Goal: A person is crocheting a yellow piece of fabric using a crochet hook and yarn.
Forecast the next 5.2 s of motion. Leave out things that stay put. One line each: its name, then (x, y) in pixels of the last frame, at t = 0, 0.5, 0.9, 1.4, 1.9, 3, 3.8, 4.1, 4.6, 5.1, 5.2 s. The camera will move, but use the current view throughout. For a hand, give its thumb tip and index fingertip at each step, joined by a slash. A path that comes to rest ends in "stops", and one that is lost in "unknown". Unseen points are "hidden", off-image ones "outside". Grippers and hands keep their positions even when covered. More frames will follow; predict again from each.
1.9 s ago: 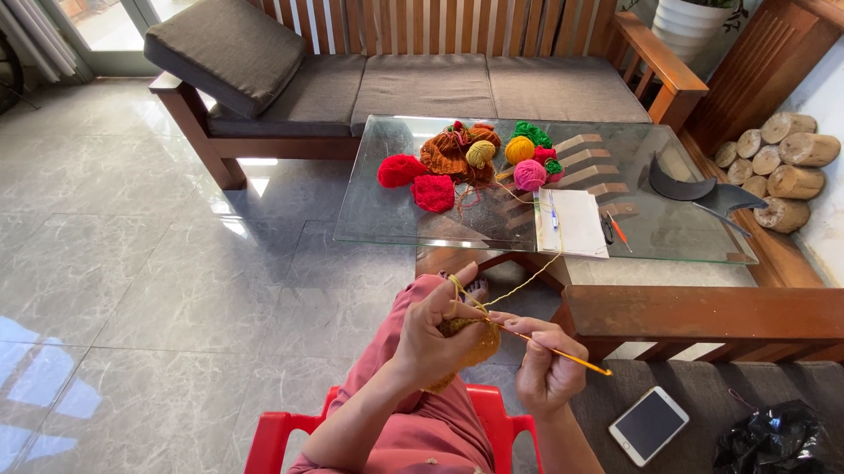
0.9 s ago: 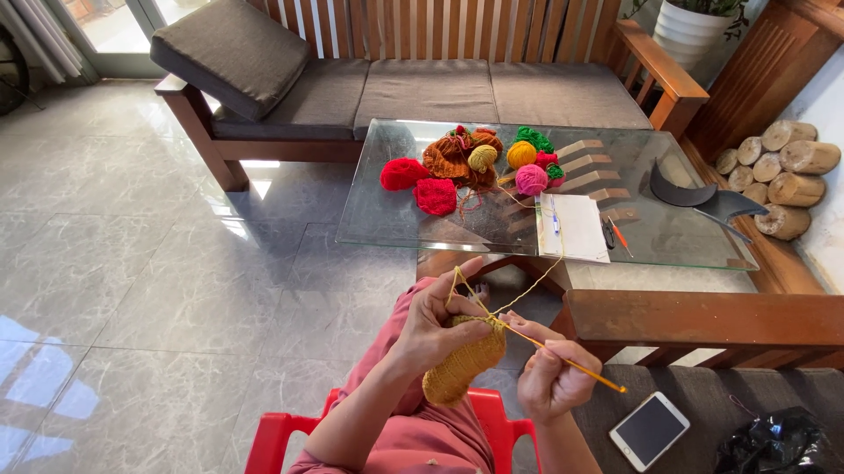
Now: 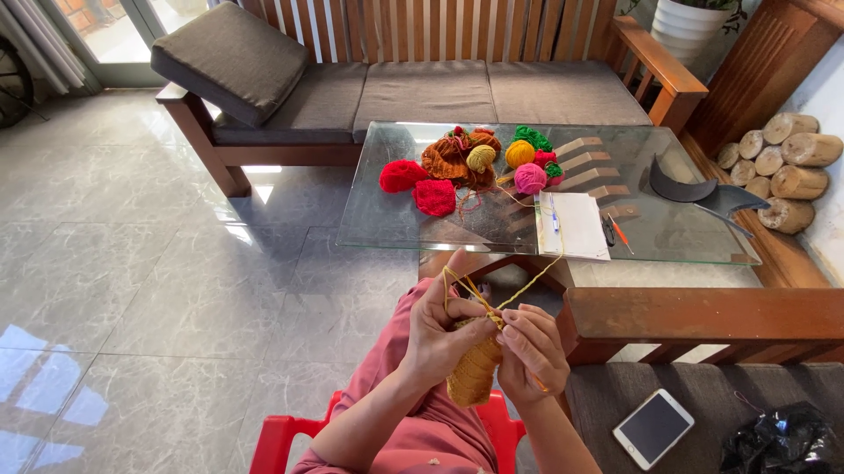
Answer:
orange-gold crochet hook: (505, 333) (558, 347) (557, 326) (547, 305) (562, 309) (558, 342) (556, 323) (536, 333) (564, 316) (556, 335) (551, 342)
yellow crocheted fabric piece: (473, 363) (474, 359) (479, 372) (487, 357) (507, 369) (476, 361) (476, 365) (482, 358) (506, 372) (505, 350) (496, 358)
left hand: (493, 321)/(462, 253) (489, 327)/(480, 266) (484, 333)/(492, 286) (480, 322)/(482, 319) (475, 320)/(472, 340) (486, 321)/(463, 249) (493, 340)/(496, 295) (504, 338)/(490, 273) (452, 290)/(459, 282) (487, 352)/(473, 254) (509, 348)/(463, 249)
right hand: (503, 334)/(506, 335) (547, 340)/(552, 338) (563, 327)/(558, 323) (551, 305)/(547, 301) (572, 306)/(568, 301) (543, 341)/(551, 336) (564, 324)/(560, 319) (529, 333)/(533, 330) (567, 316)/(569, 313) (548, 334)/(557, 332) (539, 341)/(541, 340)

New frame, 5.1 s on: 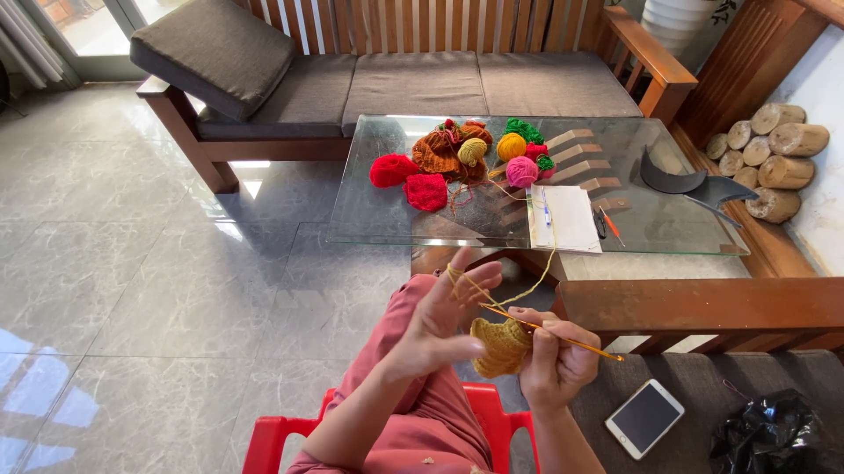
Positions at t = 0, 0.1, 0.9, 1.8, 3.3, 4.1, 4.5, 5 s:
orange-gold crochet hook: (551, 332) (546, 339) (554, 313) (542, 348) (554, 330) (561, 333) (550, 346) (522, 359)
yellow crocheted fabric piece: (500, 348) (491, 357) (480, 349) (472, 345) (467, 353) (469, 363) (471, 357) (485, 330)
left hand: (482, 351)/(466, 251) (505, 346)/(457, 246) (495, 334)/(496, 306) (493, 318)/(484, 316) (485, 330)/(486, 291) (491, 329)/(485, 306) (487, 321)/(483, 312) (487, 303)/(485, 308)
right hand: (544, 331)/(552, 329) (535, 338)/(537, 337) (553, 315)/(557, 311) (536, 344)/(532, 347) (544, 329)/(552, 326) (550, 330)/(556, 330) (535, 339)/(545, 336) (511, 349)/(520, 346)

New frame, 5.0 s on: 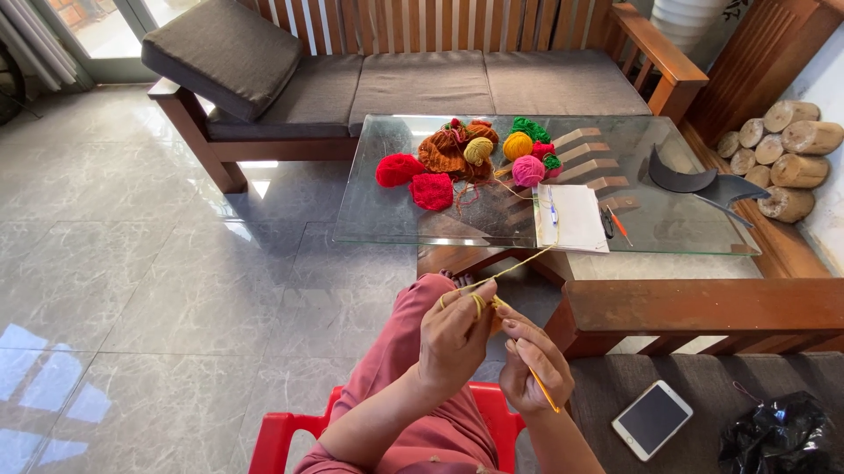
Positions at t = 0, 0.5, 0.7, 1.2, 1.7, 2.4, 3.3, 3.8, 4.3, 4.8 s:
orange-gold crochet hook: (525, 358) (526, 345) (526, 341) (571, 334) (561, 315) (541, 327) (567, 338) (565, 322) (508, 331) (554, 331)
yellow crocheted fabric piece: (488, 329) (484, 341) (479, 363) (470, 359) (493, 346) (483, 363) (468, 372) (468, 374) (478, 353) (477, 357)
left hand: (490, 302)/(488, 308) (507, 312)/(484, 264) (494, 322)/(489, 258) (493, 325)/(498, 276) (486, 320)/(489, 314) (494, 349)/(469, 249) (495, 339)/(462, 248) (493, 344)/(479, 256) (497, 316)/(453, 253) (485, 322)/(463, 249)
right hand: (514, 348)/(522, 345) (517, 340)/(528, 341) (519, 341)/(529, 340) (566, 329)/(569, 330) (563, 315)/(570, 314) (542, 328)/(547, 324) (556, 332)/(565, 334) (561, 324)/(562, 316) (500, 333)/(508, 331) (538, 329)/(550, 328)

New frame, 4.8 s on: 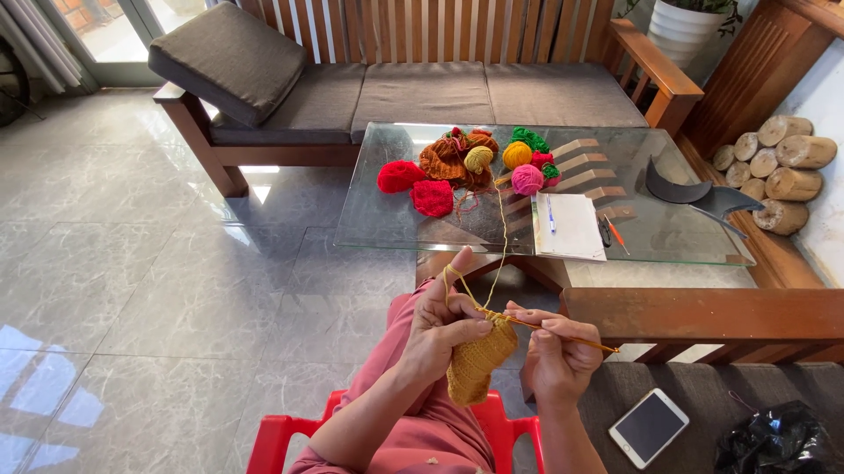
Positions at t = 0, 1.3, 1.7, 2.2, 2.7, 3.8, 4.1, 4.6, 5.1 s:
orange-gold crochet hook: (554, 333) (547, 333) (565, 327) (553, 346) (537, 344) (573, 333) (543, 345) (558, 349) (565, 333)
yellow crocheted fabric piece: (479, 358) (494, 369) (502, 376) (488, 372) (488, 375) (481, 384) (491, 347) (485, 371) (483, 393)
left hand: (487, 324)/(466, 253) (508, 338)/(497, 278) (482, 319)/(451, 330) (512, 339)/(465, 251) (507, 342)/(476, 259) (499, 339)/(505, 302) (512, 337)/(494, 283) (496, 334)/(502, 281) (487, 337)/(502, 305)
right hand: (539, 331)/(550, 330) (543, 333)/(553, 334) (572, 329)/(573, 324) (541, 345)/(552, 343) (539, 349)/(551, 356) (574, 335)/(580, 330) (533, 342)/(541, 341) (545, 344)/(556, 346) (568, 333)/(570, 330)

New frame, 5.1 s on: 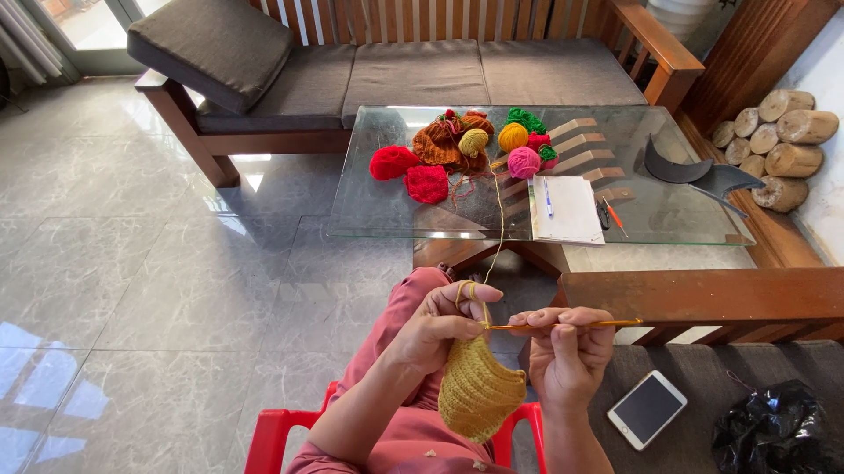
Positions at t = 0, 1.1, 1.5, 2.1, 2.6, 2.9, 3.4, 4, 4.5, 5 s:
orange-gold crochet hook: (562, 325) (543, 298) (532, 297) (530, 307) (564, 293) (542, 302) (547, 315) (552, 327) (529, 322) (539, 327)
yellow crocheted fabric piece: (479, 387) (505, 344) (488, 340) (483, 337) (492, 328) (485, 322) (489, 326) (492, 336) (496, 333) (488, 334)
left hand: (482, 330)/(497, 297) (506, 334)/(497, 287) (494, 312)/(487, 274) (502, 322)/(485, 257) (459, 313)/(470, 255) (479, 315)/(452, 221) (457, 282)/(476, 249) (474, 289)/(459, 319) (490, 339)/(487, 270) (507, 318)/(476, 252)
right hand: (565, 325)/(567, 321) (550, 300)/(541, 295) (530, 297)/(528, 298) (513, 300)/(518, 296) (556, 288)/(557, 286) (535, 294)/(539, 295) (539, 310)/(552, 310) (545, 321)/(559, 322) (522, 320)/(534, 320) (531, 320)/(538, 320)

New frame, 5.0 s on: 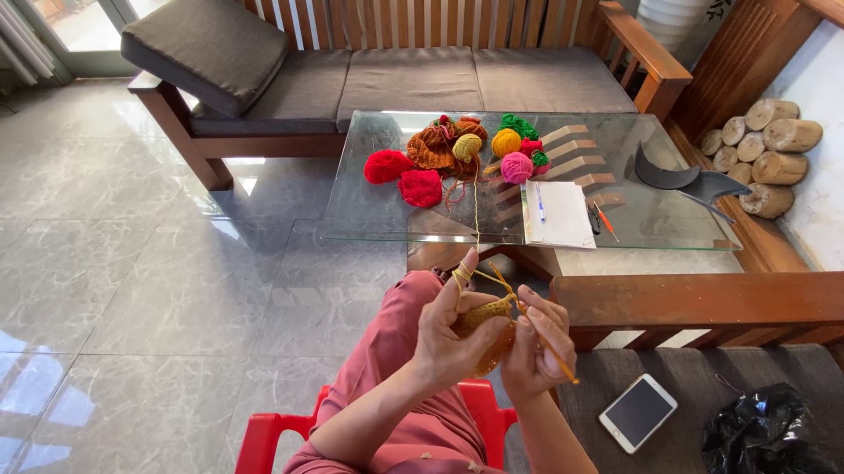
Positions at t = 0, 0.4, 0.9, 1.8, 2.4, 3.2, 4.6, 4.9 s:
orange-gold crochet hook: (534, 327) (535, 335) (538, 302) (499, 337) (551, 330) (541, 319) (553, 333) (554, 328)
yellow crocheted fabric piece: (484, 334) (479, 352) (451, 374) (458, 358) (444, 371) (498, 375) (452, 375) (451, 382)
left hand: (502, 318)/(471, 253) (505, 327)/(478, 250) (480, 334)/(482, 271) (486, 315)/(467, 258) (475, 327)/(479, 298) (470, 298)/(474, 286) (477, 319)/(478, 277) (477, 322)/(481, 303)
right hand: (526, 321)/(533, 320) (529, 330)/(533, 327) (538, 303)/(528, 299) (486, 330)/(492, 330) (542, 325)/(545, 326) (541, 321)/(540, 317) (541, 324)/(544, 326) (544, 327)/(548, 322)

